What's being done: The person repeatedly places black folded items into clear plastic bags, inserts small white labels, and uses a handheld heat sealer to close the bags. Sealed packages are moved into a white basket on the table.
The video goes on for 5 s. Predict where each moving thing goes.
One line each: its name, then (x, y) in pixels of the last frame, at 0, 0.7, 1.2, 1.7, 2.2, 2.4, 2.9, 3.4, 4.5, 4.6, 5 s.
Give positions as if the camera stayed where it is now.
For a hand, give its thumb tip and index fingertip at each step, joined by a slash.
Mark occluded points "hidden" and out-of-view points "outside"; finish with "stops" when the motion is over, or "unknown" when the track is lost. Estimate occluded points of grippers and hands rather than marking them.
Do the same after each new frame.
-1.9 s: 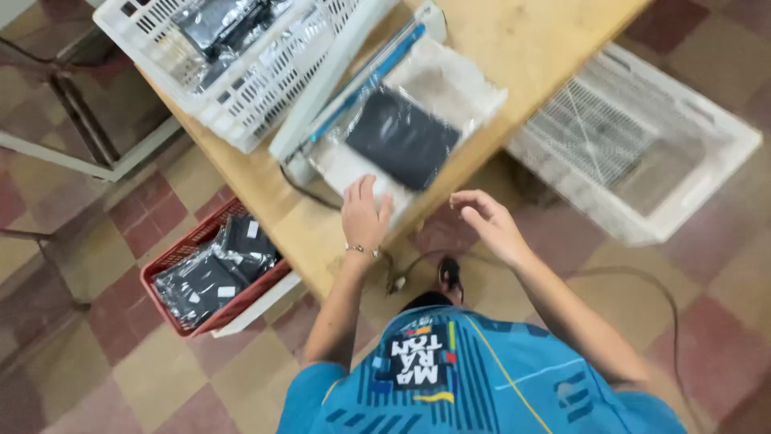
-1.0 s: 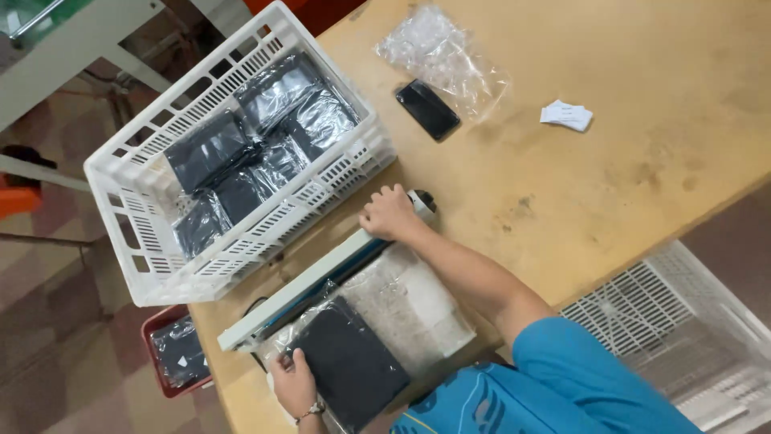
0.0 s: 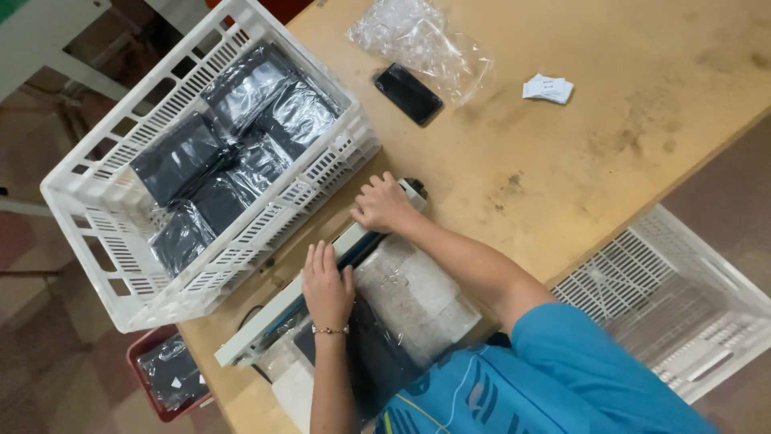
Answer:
black folded item in clear bag: (367, 356) (368, 359) (355, 353) (357, 343) (367, 346) (368, 339) (380, 346) (369, 367) (357, 343) stops
heat sealer lever with black grip: (320, 272) (320, 266) (311, 269) (317, 271) (320, 266) (299, 263) (305, 258) stops
stack of small white labels: (548, 88) (548, 88) (548, 88) (548, 88) (548, 88) (548, 88) (548, 88) (543, 90) (500, 212) (499, 221) (499, 227)
left hand: (349, 269)/(331, 246) (340, 319)/(313, 299) (315, 359)/(290, 352) (308, 344)/(291, 343) (298, 325)/(300, 328) (297, 324)/(296, 323) (306, 322)/(302, 325) (298, 347)/(289, 349) (494, 219)/(495, 208) (493, 231)/(484, 226) (487, 233)/(489, 220)
right hand: (352, 210)/(363, 203) (354, 204)/(364, 197) (337, 205)/(364, 201) (352, 201)/(367, 205) (346, 207)/(357, 199) (326, 220)/(328, 217) (380, 271)/(380, 265) (549, 88)/(560, 68) (507, 224)/(503, 207) (503, 235)/(496, 211) (504, 236)/(501, 216)

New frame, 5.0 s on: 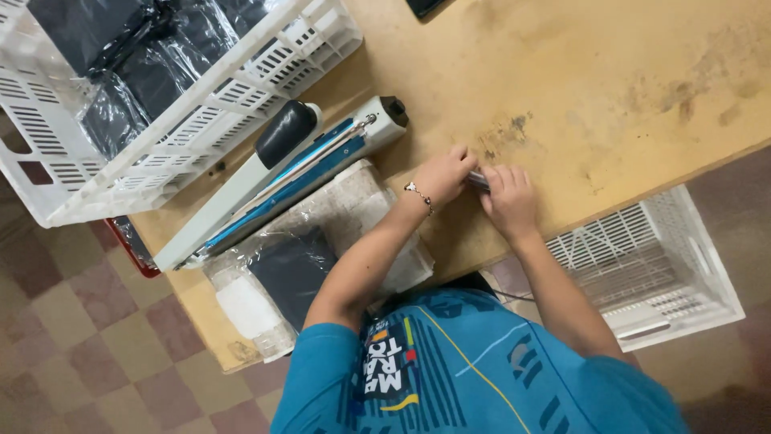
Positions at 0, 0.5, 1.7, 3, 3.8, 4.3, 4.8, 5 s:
black folded item in clear bag: (294, 276) (294, 276) (294, 276) (294, 276) (311, 284) (300, 297) (306, 296) (284, 325)
small white label: hidden hidden hidden (443, 197) (320, 212) (279, 263) (288, 280) (265, 336)
left hand: (465, 181)/(471, 167) (472, 175)/(478, 166) (481, 173)/(480, 153) (422, 206)/(420, 204) (263, 251)/(235, 237) (243, 262)/(241, 258) (249, 272)/(241, 269) (211, 337)/(204, 346)
right hand: (481, 190)/(484, 168) (491, 189)/(509, 160) (488, 190)/(496, 178) (463, 188)/(465, 184) (334, 205)/(327, 200) (272, 250)/(272, 242) (285, 269)/(305, 251) (305, 288)/(318, 282)

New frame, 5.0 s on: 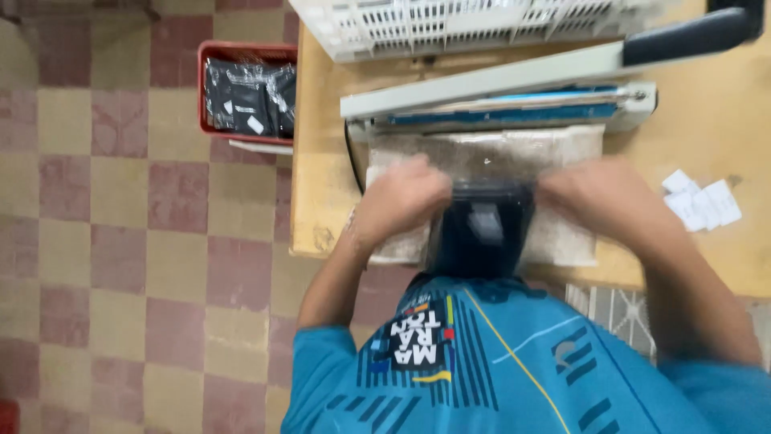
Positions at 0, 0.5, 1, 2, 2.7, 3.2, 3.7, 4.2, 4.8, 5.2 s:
black folded item in clear bag: (482, 227) (496, 279) (478, 216) (475, 188) (477, 179) (477, 177) (481, 169) (478, 170) stops
heat sealer lever with black grip: (548, 66) (548, 66) (548, 66) (548, 66) (548, 66) (548, 66) (531, 76) (507, 93) stops
small white label: (485, 223) (480, 235) (475, 243) (470, 212) hidden hidden hidden hidden (470, 196) (475, 193)
left hand: (444, 193)/(439, 196) (432, 286)/(425, 282) (434, 145)/(411, 133) (427, 116)/(424, 119) (506, 136)/(500, 122) (528, 158)/(510, 110) (530, 157)/(511, 113) (526, 160)/(509, 117) (442, 181)/(430, 185) (437, 170)/(434, 173)
right hand: (549, 201)/(562, 203) (604, 296)/(606, 291) (537, 146)/(537, 118) (543, 111)/(542, 109) (541, 98)/(552, 108) (560, 92)/(570, 107) (517, 45)/(541, 54) (512, 65)/(532, 70) (500, 84)/(529, 72) (499, 86)/(529, 74)

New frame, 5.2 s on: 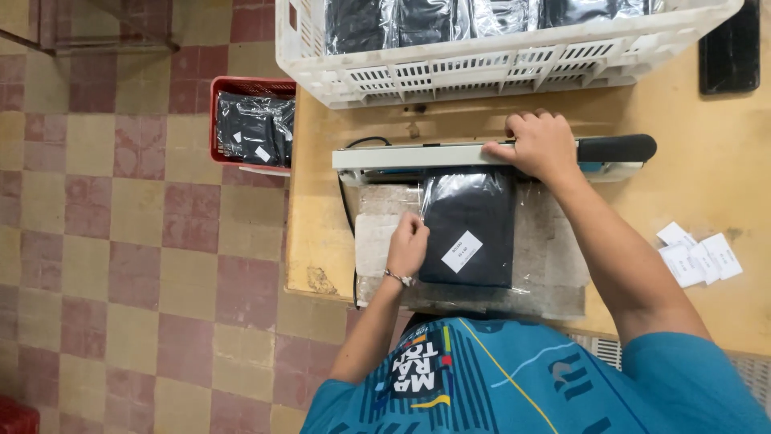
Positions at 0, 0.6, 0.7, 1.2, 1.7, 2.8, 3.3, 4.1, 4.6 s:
black folded item in clear bag: (466, 228) (471, 229) (473, 229) (474, 231) (475, 230) (472, 231) (471, 231) (472, 234) (461, 259)
heat sealer lever with black grip: (494, 154) (494, 154) (493, 154) (492, 156) (491, 155) (491, 157) (490, 156) (517, 142) (505, 151)
small white label: (461, 251) (461, 249) (464, 251) (463, 251) (462, 251) (461, 252) (458, 251) (461, 259) (455, 294)
left hand: (424, 227)/(421, 229) (448, 209)/(433, 211) (457, 207)/(436, 205) (465, 210)/(442, 207) (465, 214)/(442, 212) (462, 212)/(442, 204) (457, 213)/(439, 206) (454, 224)/(443, 209) (414, 242)/(413, 215)
right hand: (484, 147)/(514, 136) (483, 146)/(512, 137) (482, 147)/(511, 138) (481, 148)/(509, 138) (482, 148)/(510, 140) (481, 148)/(511, 141) (481, 148)/(512, 141) (498, 127)/(504, 130) (494, 231)/(505, 210)

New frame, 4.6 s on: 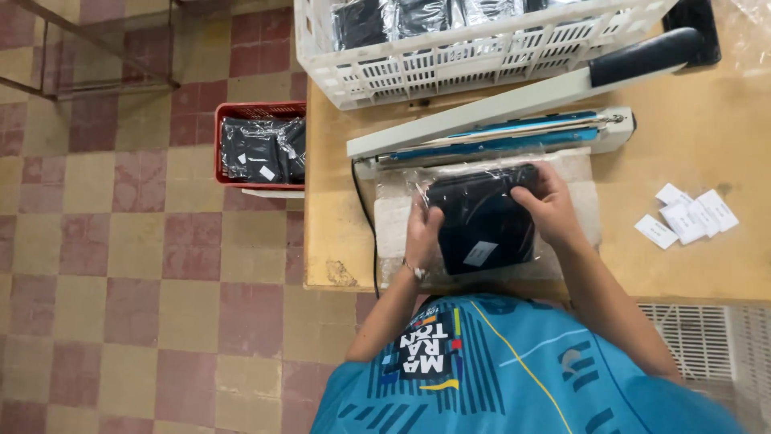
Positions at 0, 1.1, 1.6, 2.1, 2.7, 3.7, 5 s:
black folded item in clear bag: (482, 219) (739, 375) (702, 360) hidden hidden hidden hidden
small white label: (479, 253) hidden (673, 353) hidden hidden hidden hidden
black folded item in clear bag: hidden hidden hidden outside outside outside (544, 131)
left hand: (437, 207)/(431, 186) (695, 284)/(670, 278) (684, 273)/(686, 280) (628, 256)/(624, 267) (497, 194)/(493, 200) outside (533, 201)/(556, 206)
right hand: (510, 189)/(519, 168) outside (734, 372)/(740, 380) outside outside (594, 2)/(611, 18) (568, 108)/(581, 75)

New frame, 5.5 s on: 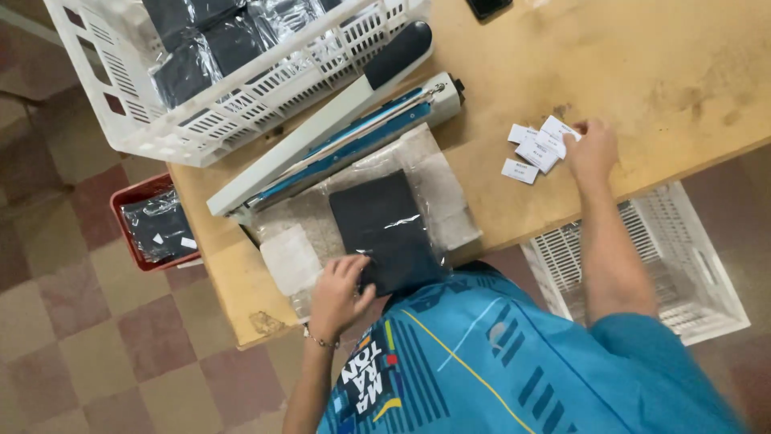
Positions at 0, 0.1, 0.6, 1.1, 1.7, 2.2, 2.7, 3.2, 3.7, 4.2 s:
small white label: hidden hidden hidden (558, 135) (558, 135) (555, 134) (550, 131) (369, 169) (392, 272) (407, 269)
small white label: (559, 131) (559, 131) (563, 128) (574, 110) (566, 125) stops
left hand: (373, 286)/(368, 258) (364, 261)/(360, 240) (376, 241)/(376, 224) (391, 234)/(392, 221) (381, 236)/(380, 229) (384, 231)/(384, 225) (365, 212)/(352, 192) (372, 196)/(365, 192) (364, 201)/(359, 184) (336, 195)/(328, 194)
right hand: (563, 135)/(577, 126) (561, 147)/(582, 136) (570, 142)/(581, 131) (557, 285)/(505, 262) (573, 133)/(586, 125) (575, 135)/(578, 125) (565, 135)/(569, 131) (383, 155)/(376, 149) (356, 190)/(380, 211) (411, 169)/(419, 162)

